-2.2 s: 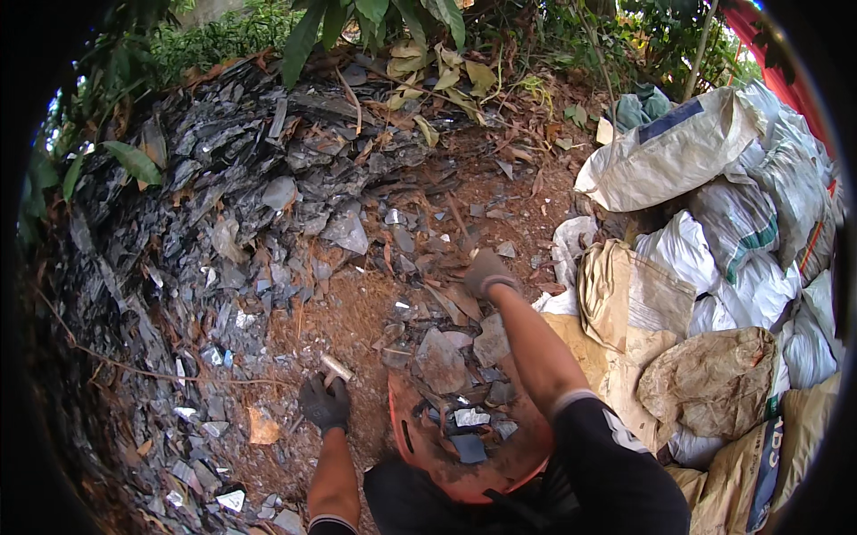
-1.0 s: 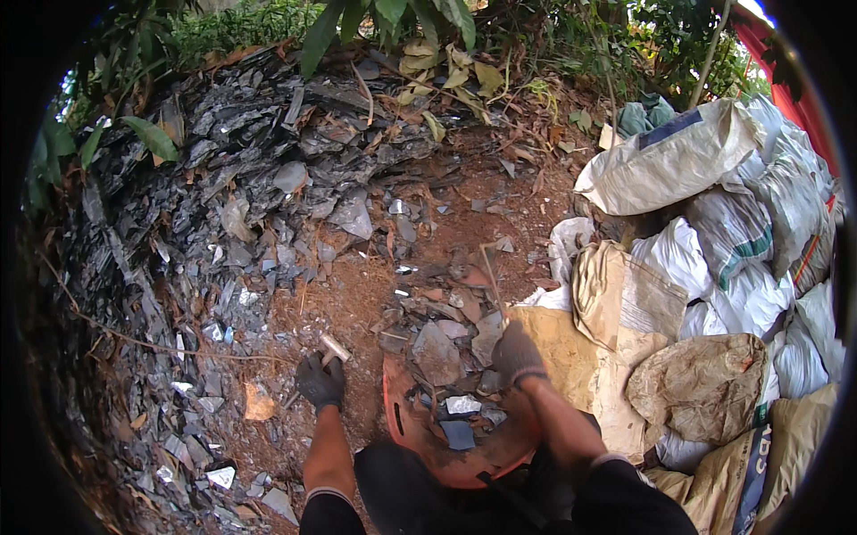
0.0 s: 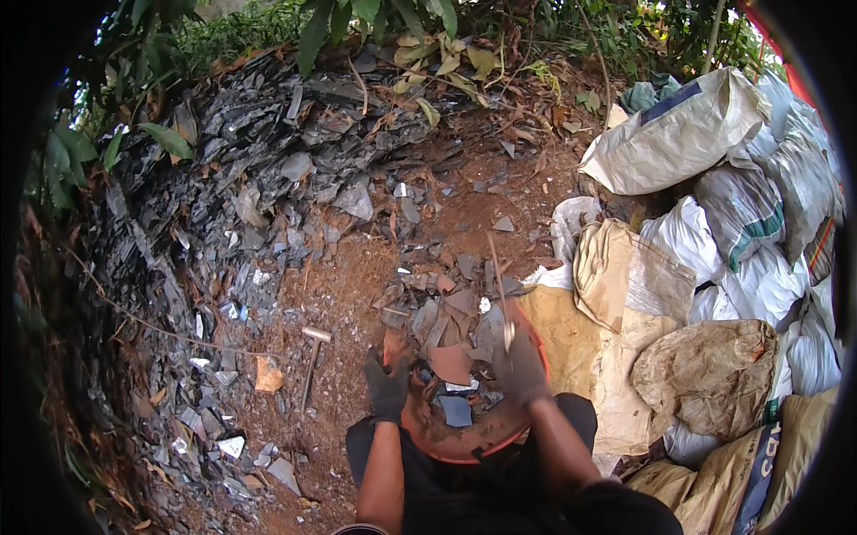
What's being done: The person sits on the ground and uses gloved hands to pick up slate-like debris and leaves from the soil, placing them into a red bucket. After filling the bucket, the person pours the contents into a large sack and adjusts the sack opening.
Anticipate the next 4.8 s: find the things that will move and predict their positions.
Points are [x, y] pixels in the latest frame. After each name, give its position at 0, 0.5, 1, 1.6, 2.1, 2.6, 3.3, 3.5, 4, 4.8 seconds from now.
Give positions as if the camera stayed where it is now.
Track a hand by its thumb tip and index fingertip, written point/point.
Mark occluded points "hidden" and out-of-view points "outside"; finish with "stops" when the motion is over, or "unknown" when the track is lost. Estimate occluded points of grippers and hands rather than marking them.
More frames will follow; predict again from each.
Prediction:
metal hand rake with pale handle: [499, 288] [450, 305] [454, 231] [467, 316] [426, 375] [480, 256] [498, 294] [488, 319] [476, 342] [580, 343]
left hand: [402, 361]/[374, 349] [406, 364]/[374, 353] [416, 357]/[386, 341] [399, 352]/[372, 348] [394, 326]/[373, 321] [439, 359]/[422, 356] [450, 317]/[425, 296] [446, 344]/[425, 318] [480, 433]/[476, 419] [500, 321]/[499, 294]
right hand: [499, 347]/[505, 331] [466, 347]/[474, 332] [456, 279]/[463, 275] [481, 371]/[492, 359] [452, 421]/[459, 407] [485, 310]/[493, 302] [509, 321]/[519, 314] [488, 368]/[493, 362] [492, 398]/[500, 392] [544, 411]/[548, 413]

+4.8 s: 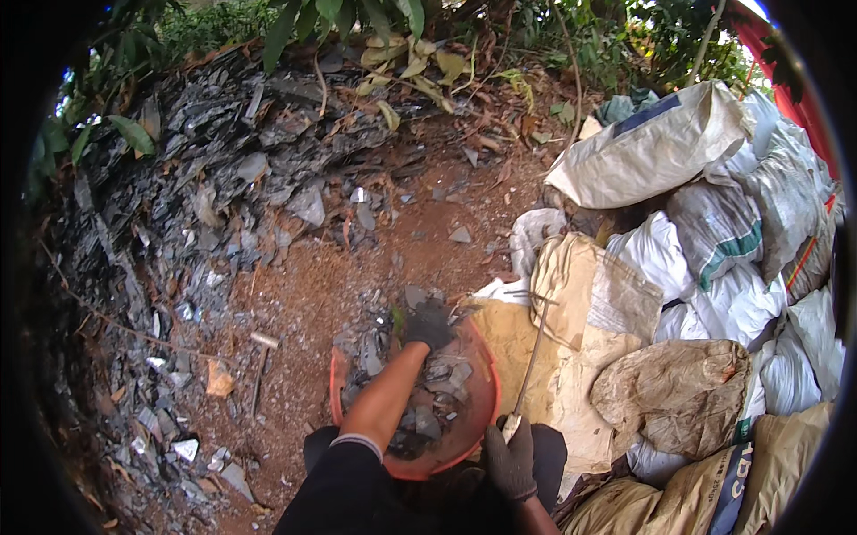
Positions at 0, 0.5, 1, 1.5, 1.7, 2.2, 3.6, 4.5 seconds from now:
metal hand rake with pale handle: [530, 361] [442, 280] [441, 407] [398, 278] [381, 349] [426, 319] [431, 377] [441, 382]
left hand: [450, 333]/[451, 305] [446, 435]/[444, 411] [344, 372]/[325, 370] [326, 371]/[288, 357] [337, 361]/[303, 353] [335, 362]/[310, 363] [354, 371]/[337, 377] [350, 373]/[354, 383]
right hand: [490, 431]/[495, 433] [442, 339]/[454, 333] [451, 469]/[463, 453] [399, 322]/[411, 319] [401, 403]/[412, 398] [437, 379]/[451, 370] [434, 426]/[427, 422] [461, 443]/[466, 435]

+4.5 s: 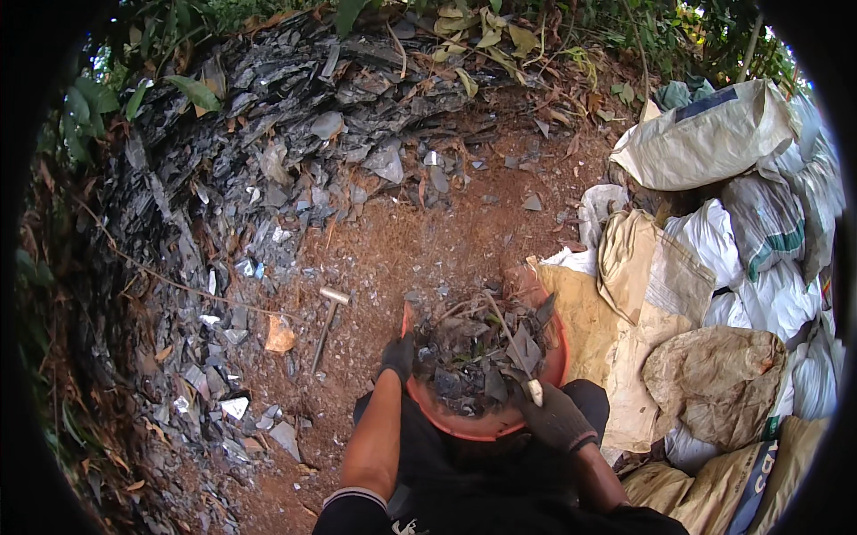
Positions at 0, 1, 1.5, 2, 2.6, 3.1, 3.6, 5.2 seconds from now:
red plastic scoop basin: [482, 364] [480, 358] [486, 336] [477, 328] [479, 324] [490, 274] stops
metal hand rake with pale handle: [512, 342] [550, 282] [548, 268] [572, 273] [537, 259] [580, 202] [565, 155] [495, 109]
left hand: [411, 335]/[414, 345] [409, 334]/[407, 343] [417, 301]/[415, 309] [408, 329]/[407, 341] [412, 346]/[420, 363] [424, 294]/[427, 312] [397, 286]/[353, 268] [400, 299]/[351, 276]
right hand: [528, 404]/[531, 396] [546, 322]/[551, 320] [546, 315]/[543, 310] [568, 322]/[573, 317] [546, 307]/[551, 297] [569, 248]/[576, 241] [548, 177]/[551, 189] [462, 144]/[467, 147]

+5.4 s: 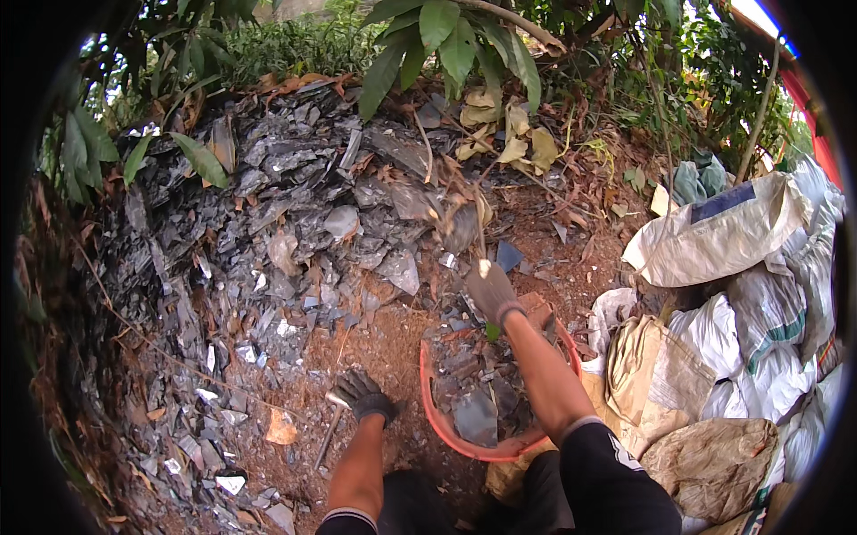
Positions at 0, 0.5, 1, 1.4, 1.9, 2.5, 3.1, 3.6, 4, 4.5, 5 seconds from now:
metal hand rake with pale handle: [482, 234] [491, 217] [461, 220] [495, 233] [534, 354] [618, 398] [621, 448] [547, 473] stops
right hand: [472, 279]/[477, 277] [481, 271]/[481, 275] [445, 272]/[450, 269] [479, 273]/[480, 277] [543, 413]/[553, 402] [605, 450]/[613, 449] [606, 489]/[619, 481] [433, 454]/[436, 427] [435, 466]/[438, 456] [425, 469]/[436, 455] [391, 459]/[415, 434]

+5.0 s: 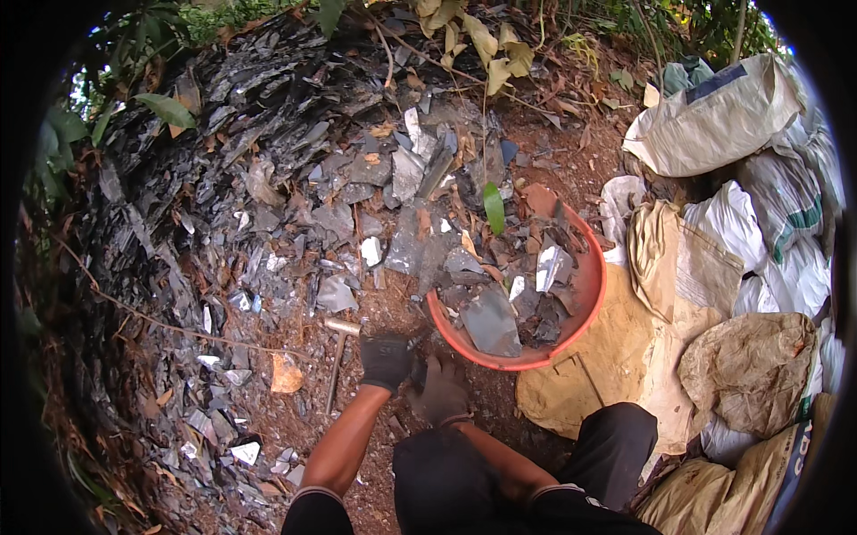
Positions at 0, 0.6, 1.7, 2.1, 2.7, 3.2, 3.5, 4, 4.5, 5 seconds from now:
small metal hammer: [336, 360] [336, 360] [336, 360] [336, 360] [345, 347] [509, 309] [559, 313] [499, 340] [501, 339] [583, 306]
left hand: [412, 343]/[404, 345] [432, 313]/[418, 295] [429, 333]/[430, 325] [442, 361]/[441, 353] [364, 361]/[340, 345] [483, 323]/[480, 307] [488, 312]/[476, 278] [478, 342]/[471, 298] [463, 332]/[461, 289] [416, 245]/[397, 237]
right hand: [413, 388]/[436, 356] [425, 380]/[431, 358] [427, 298]/[442, 277] [453, 285]/[447, 270] [567, 310]/[563, 307] [496, 358]/[498, 354] [564, 353]/[572, 350] [525, 377]/[525, 361] [525, 383]/[527, 365] [581, 346]/[587, 333]

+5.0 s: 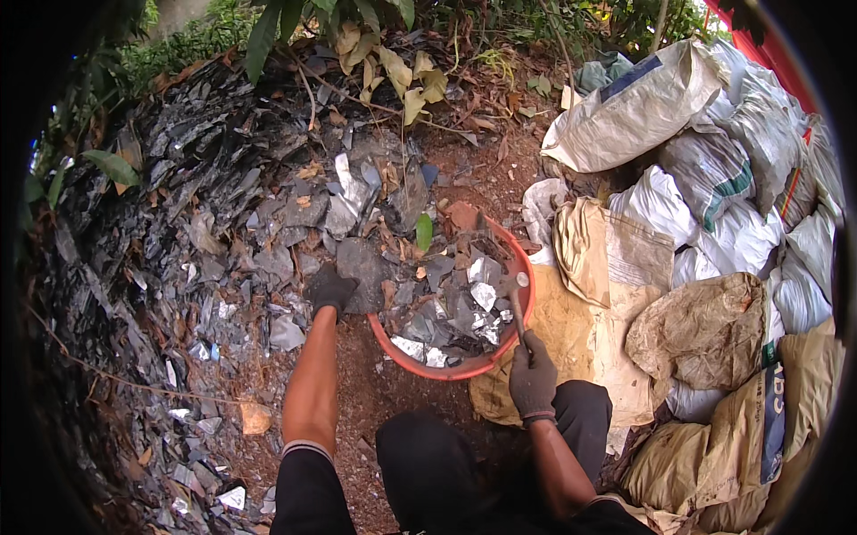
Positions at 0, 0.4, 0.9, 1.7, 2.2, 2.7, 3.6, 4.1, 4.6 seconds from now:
small metal hammer: [517, 310] [544, 303] [502, 307] [518, 317] [521, 298] [515, 318] [520, 327] [541, 329] [491, 279]
large grey glass sheet: [360, 274] [464, 277] hidden hidden hidden hidden hidden hidden hidden
oblong dark grey shard: hidden hidden [337, 256] [337, 256] [337, 248] [417, 272] hidden hidden hidden
dusty rectangular glass slab: [410, 198] [410, 198] [410, 198] [410, 198] [410, 198] [410, 198] [408, 197] [454, 229] [477, 272]
sprig of dried yellow leaves: [416, 86] [416, 86] [416, 86] [416, 86] [416, 86] [416, 86] [416, 86] [469, 143] [477, 175]
left hand: [357, 277]/[340, 271] [482, 320]/[472, 301] [412, 313]/[394, 279] [388, 295]/[391, 287] [357, 258]/[342, 225] [421, 288]/[407, 272] [411, 213]/[383, 195] [427, 220]/[423, 237] [449, 316]/[408, 287]
right hand: [523, 346]/[528, 334] [544, 346]/[551, 333] [513, 340]/[516, 324] [526, 356]/[530, 345] [528, 350]/[534, 331] [526, 361]/[530, 348] [535, 373]/[539, 361] [546, 374]/[551, 361] [510, 318]/[511, 306]

